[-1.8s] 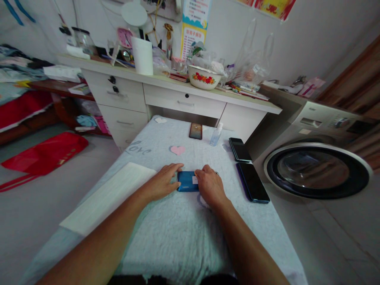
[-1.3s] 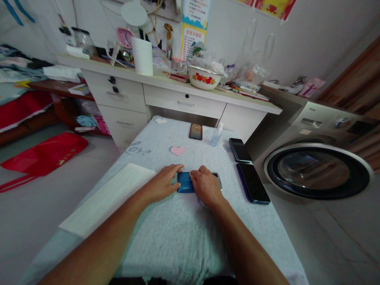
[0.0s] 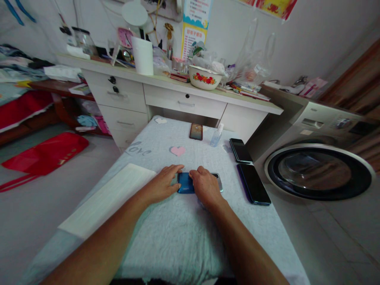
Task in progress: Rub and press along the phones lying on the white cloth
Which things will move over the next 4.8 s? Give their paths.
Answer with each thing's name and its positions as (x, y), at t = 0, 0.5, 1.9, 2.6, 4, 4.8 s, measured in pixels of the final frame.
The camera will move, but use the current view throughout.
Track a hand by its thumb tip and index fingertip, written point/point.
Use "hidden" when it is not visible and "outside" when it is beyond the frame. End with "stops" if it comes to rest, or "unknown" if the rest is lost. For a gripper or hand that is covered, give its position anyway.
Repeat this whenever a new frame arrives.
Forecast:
left hand: (179, 185)/(186, 168) (179, 185)/(186, 168) (178, 185)/(186, 168) (182, 197)/(186, 167) (181, 192)/(187, 166) (181, 192)/(185, 167)
right hand: (192, 175)/(191, 177) (198, 173)/(192, 171) (192, 178)/(190, 179) (198, 176)/(194, 177) (203, 174)/(200, 176) (209, 175)/(204, 178)

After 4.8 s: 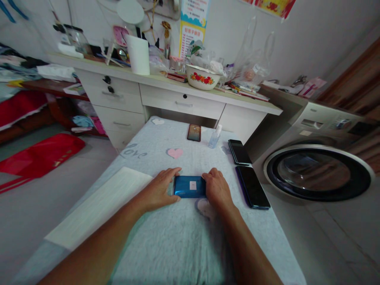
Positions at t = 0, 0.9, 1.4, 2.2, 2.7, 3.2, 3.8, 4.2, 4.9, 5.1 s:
small orange wiping cloth: hidden hidden (211, 182) (195, 187) (203, 184) (210, 182) (211, 182) (218, 181) (204, 180) hidden
right hand: (207, 178)/(202, 181) (218, 179)/(215, 182) (213, 183)/(208, 183) (198, 190)/(192, 192) (209, 182)/(203, 181) (214, 183)/(208, 184) (215, 184)/(208, 184) (221, 182)/(216, 183) (207, 184)/(202, 185) (205, 184)/(199, 182)

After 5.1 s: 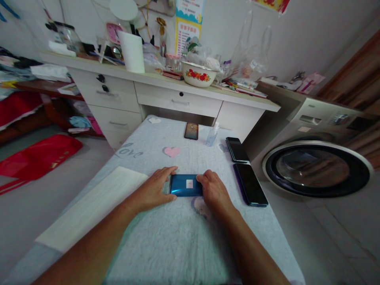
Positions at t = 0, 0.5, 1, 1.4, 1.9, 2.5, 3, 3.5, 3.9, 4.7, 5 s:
small orange wiping cloth: hidden hidden hidden (196, 180) (199, 182) (214, 181) (205, 182) (196, 182) (199, 178) hidden hidden
right hand: (202, 182)/(196, 181) (215, 179)/(210, 180) (205, 180)/(199, 180) (201, 184)/(195, 185) (205, 186)/(198, 187) (218, 182)/(214, 186) (210, 186)/(205, 189) (201, 185)/(195, 186) (203, 180)/(196, 180) (208, 179)/(204, 180) (202, 179)/(196, 179)

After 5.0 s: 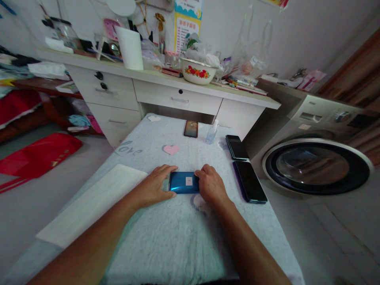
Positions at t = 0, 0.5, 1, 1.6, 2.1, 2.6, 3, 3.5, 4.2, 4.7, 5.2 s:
small orange wiping cloth: hidden hidden hidden (209, 178) (198, 179) (202, 174) hidden hidden hidden hidden hidden
right hand: (201, 177)/(195, 176) (209, 174)/(206, 177) (216, 173)/(212, 178) (213, 178)/(208, 181) (203, 182)/(196, 184) (206, 176)/(201, 177) (215, 175)/(210, 179) (210, 175)/(205, 176) (202, 174)/(196, 174) (215, 173)/(211, 176) (217, 174)/(214, 177)

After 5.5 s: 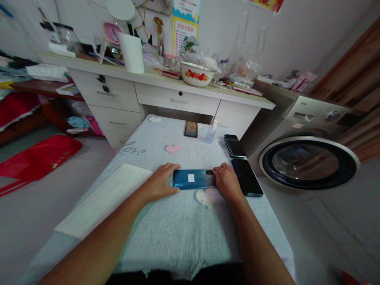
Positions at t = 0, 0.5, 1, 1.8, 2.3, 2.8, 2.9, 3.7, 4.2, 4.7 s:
small orange wiping cloth: hidden hidden (204, 173) (205, 172) (199, 176) (197, 175) (197, 173) (199, 175) (198, 185) (197, 179)
right hand: (217, 171)/(213, 174) (212, 171)/(209, 174) (209, 175)/(203, 177) (209, 175)/(203, 175) (204, 180)/(198, 182) (202, 177)/(195, 177) (203, 176)/(195, 176) (204, 178)/(197, 179) (203, 187)/(198, 191) (202, 181)/(194, 180)

